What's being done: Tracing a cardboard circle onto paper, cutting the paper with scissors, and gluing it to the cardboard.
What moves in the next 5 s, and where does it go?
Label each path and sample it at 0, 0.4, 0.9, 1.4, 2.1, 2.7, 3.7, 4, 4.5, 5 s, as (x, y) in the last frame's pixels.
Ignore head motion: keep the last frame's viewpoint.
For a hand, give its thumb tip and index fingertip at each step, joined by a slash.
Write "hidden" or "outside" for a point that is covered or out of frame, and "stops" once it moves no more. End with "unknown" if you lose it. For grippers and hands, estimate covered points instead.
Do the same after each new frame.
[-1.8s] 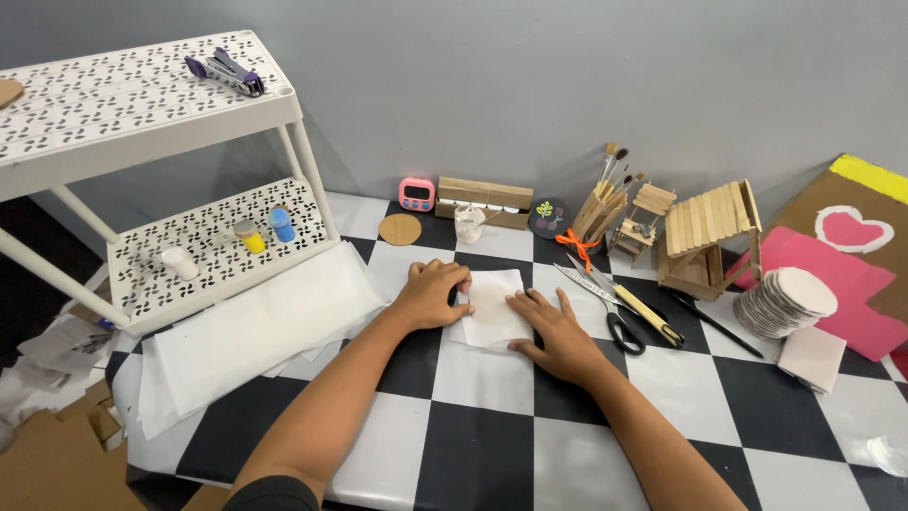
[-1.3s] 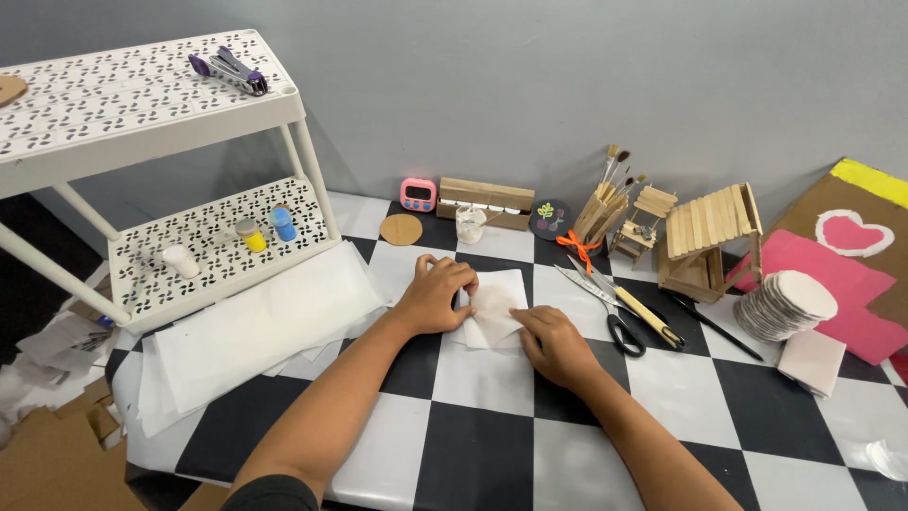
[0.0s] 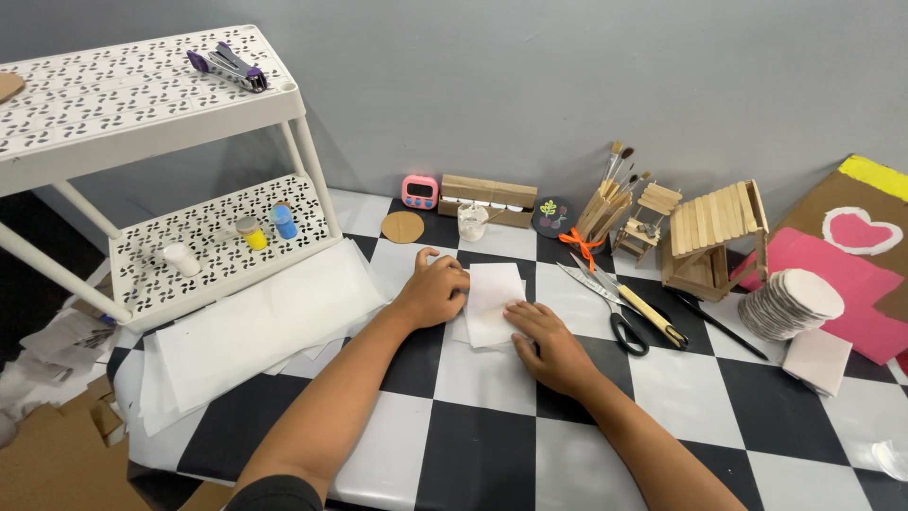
folded translucent white paper: (494, 304) (494, 305) (500, 306) (499, 306) (488, 302) (491, 302) (478, 290) stops
cream utility knife: (648, 311) (648, 311) (648, 311) (648, 311) (648, 311) (648, 311) (548, 342) (542, 344) (526, 343) (517, 336)
left hand: (458, 294)/(473, 297) (456, 290)/(475, 290) (492, 302)/(503, 279) (502, 330)/(517, 297) (496, 318)/(500, 288) (501, 314)/(504, 284) (490, 304)/(483, 266) (491, 304)/(483, 265) (496, 307)/(484, 265) (498, 311)/(485, 264)
right hand: (514, 336)/(502, 313) (519, 337)/(503, 317) (519, 338)/(504, 319) (530, 331)/(521, 325) (516, 345)/(498, 324) (526, 329)/(516, 321) (561, 356)/(551, 343) (549, 356)/(543, 346) (540, 356)/(534, 347) (525, 353)/(525, 343)

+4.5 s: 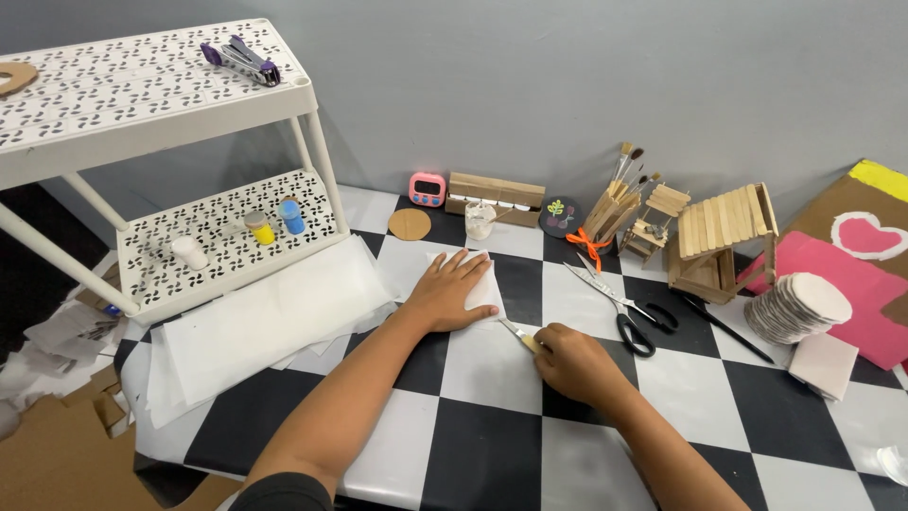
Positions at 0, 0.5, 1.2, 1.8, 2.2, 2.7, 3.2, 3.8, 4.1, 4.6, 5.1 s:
folded translucent white paper: (485, 290) (486, 290) (485, 289) (485, 289) (488, 294) (491, 300) (490, 300) (495, 307) (497, 310) stops
cream utility knife: (532, 343) (522, 337) (522, 335) (521, 333) (517, 328) (522, 333) (521, 327) (526, 328) (531, 333) (534, 330) (531, 320)
right hand: (545, 357)/(538, 347) (529, 354)/(529, 343) (529, 349)/(530, 341) (529, 348)/(531, 341) (520, 339)/(524, 336) (525, 348)/(531, 345) (527, 341)/(530, 337) (531, 342)/(535, 338) (541, 345)/(542, 345) (542, 344)/(543, 341) (539, 332)/(540, 332)

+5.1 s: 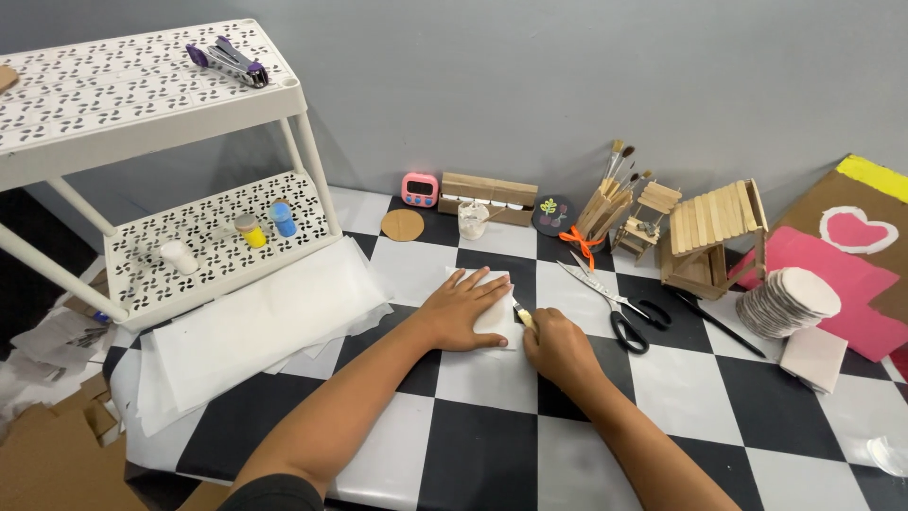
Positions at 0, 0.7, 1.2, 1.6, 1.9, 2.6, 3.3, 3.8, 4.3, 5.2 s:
folded translucent white paper: (495, 314) (497, 316) (498, 324) (485, 320) (485, 320) (489, 310) (494, 276) (469, 255) (499, 306) (448, 286)
brown cardboard circle with crease: hidden hidden hidden (484, 314) (484, 314) (484, 317) (488, 305) (481, 349) stops
cream utility knife: (528, 319) (528, 298) (598, 280) (611, 279) (635, 311) stops
left hand: (511, 343)/(510, 289) (512, 347)/(511, 292) (513, 351)/(518, 300) (478, 293)/(473, 268) (474, 287)/(475, 271) (479, 269)/(477, 255) (469, 260)/(469, 252) (446, 232)/(444, 228) (497, 278)/(499, 263) (411, 267)/(423, 253)
right hand: (535, 332)/(536, 331) (534, 310)/(539, 301) (610, 290)/(611, 289) (614, 294)/(618, 288) (555, 309)/(546, 299) (523, 325)/(521, 324) (516, 321)/(512, 305) (512, 323)/(506, 308) (537, 300)/(532, 293) (479, 295)/(479, 281)

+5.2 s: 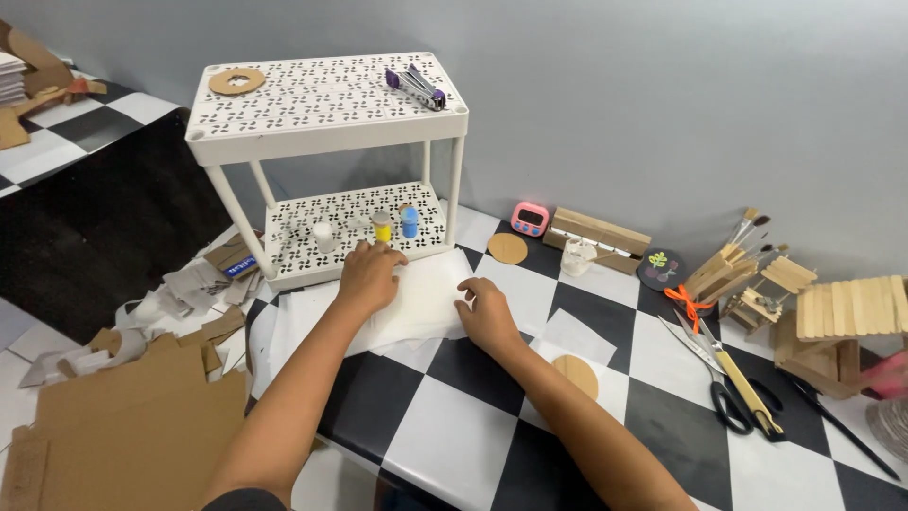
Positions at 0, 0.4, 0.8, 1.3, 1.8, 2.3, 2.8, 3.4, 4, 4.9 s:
folded translucent white paper: (423, 295) (274, 319) stops
small white paper square: (572, 341) (572, 341) (494, 330) (493, 338) (484, 299) (476, 287) (477, 292) (498, 312) (497, 311) (476, 285)
brown cardboard circle with crease: (573, 379) (506, 367) (512, 355) (527, 312) (488, 303) (476, 297) (477, 293) (498, 312) (497, 311) (479, 287)
cream utility knife: (745, 389) (745, 389) (745, 389) (745, 389) (745, 389) (598, 304) (631, 306) (636, 326) stops
black-handled scissors: (717, 375) (717, 375) (717, 375) (717, 375) (717, 375) (717, 375) (717, 375) (717, 375) (717, 375) (593, 313)
left hand: (393, 278)/(405, 263) (461, 310)/(463, 304) (474, 318)/(483, 307) (482, 313)/(485, 306) (478, 284)/(467, 265) (469, 287)/(463, 268) (469, 284)/(466, 271) (493, 300)/(495, 288) (495, 315)/(493, 293) (474, 287)/(466, 265)
right hand: (460, 303)/(461, 289) (490, 334)/(488, 323) (502, 360)/(513, 334) (539, 300)/(555, 304) (494, 333)/(501, 335) (608, 315)/(606, 300) (647, 311)/(643, 305) (516, 314)/(514, 303) (512, 311)/(510, 300) (609, 347)/(611, 313)

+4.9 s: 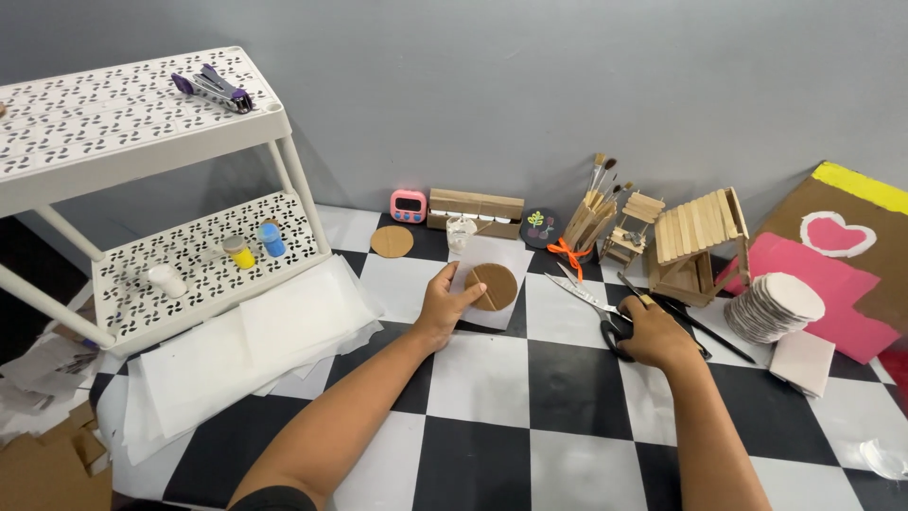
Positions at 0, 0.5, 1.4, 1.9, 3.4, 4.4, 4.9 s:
black-handled scissors: (604, 312) (609, 309) (541, 300) (542, 297) (542, 302) (547, 306) (549, 306)
left hand: (486, 286)/(477, 264) (478, 281)/(474, 263) (480, 282)/(481, 270) (484, 283)/(485, 274) (477, 282)/(478, 277) (487, 294)/(488, 293) (485, 294)/(489, 292)
right hand: (620, 346)/(622, 312) (625, 339)/(616, 305) (546, 321)/(536, 319) (545, 318)/(535, 316) (545, 330)/(536, 316) (551, 335)/(542, 317) (555, 338)/(547, 320)

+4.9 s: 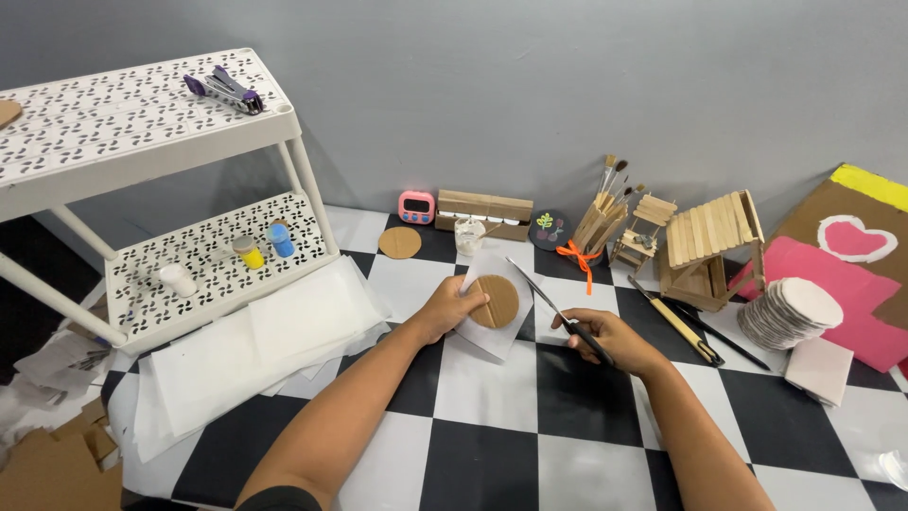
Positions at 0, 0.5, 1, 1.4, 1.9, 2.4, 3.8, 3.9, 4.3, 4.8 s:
small white paper square: (494, 301) (491, 308) (495, 315) (496, 320) (497, 324) (495, 326) (526, 302) (515, 291) (467, 252) (472, 257)
brown cardboard circle with crease: (492, 301) (490, 305) (495, 312) (497, 317) (499, 321) (498, 323) (527, 302) (515, 291) (469, 254) (473, 260)
black-handled scissors: (556, 311) (560, 315) (560, 315) (558, 316) (557, 317) (560, 318) (582, 290) (576, 285) (543, 304) (538, 305)
left hand: (491, 297)/(495, 295) (486, 301)/(490, 300) (488, 309)/(494, 305) (497, 313)/(504, 307) (497, 315)/(504, 310) (495, 317)/(502, 314) (529, 309)/(523, 297) (515, 299)/(509, 289) (474, 259)/(462, 254) (478, 262)/(467, 258)
right hand: (562, 343)/(553, 324) (567, 348)/(559, 329) (569, 342)/(556, 332) (565, 343)/(553, 330) (563, 347)/(552, 330) (569, 351)/(556, 331) (544, 311)/(565, 291) (541, 310)/(556, 290) (541, 318)/(533, 325) (540, 320)/(530, 325)

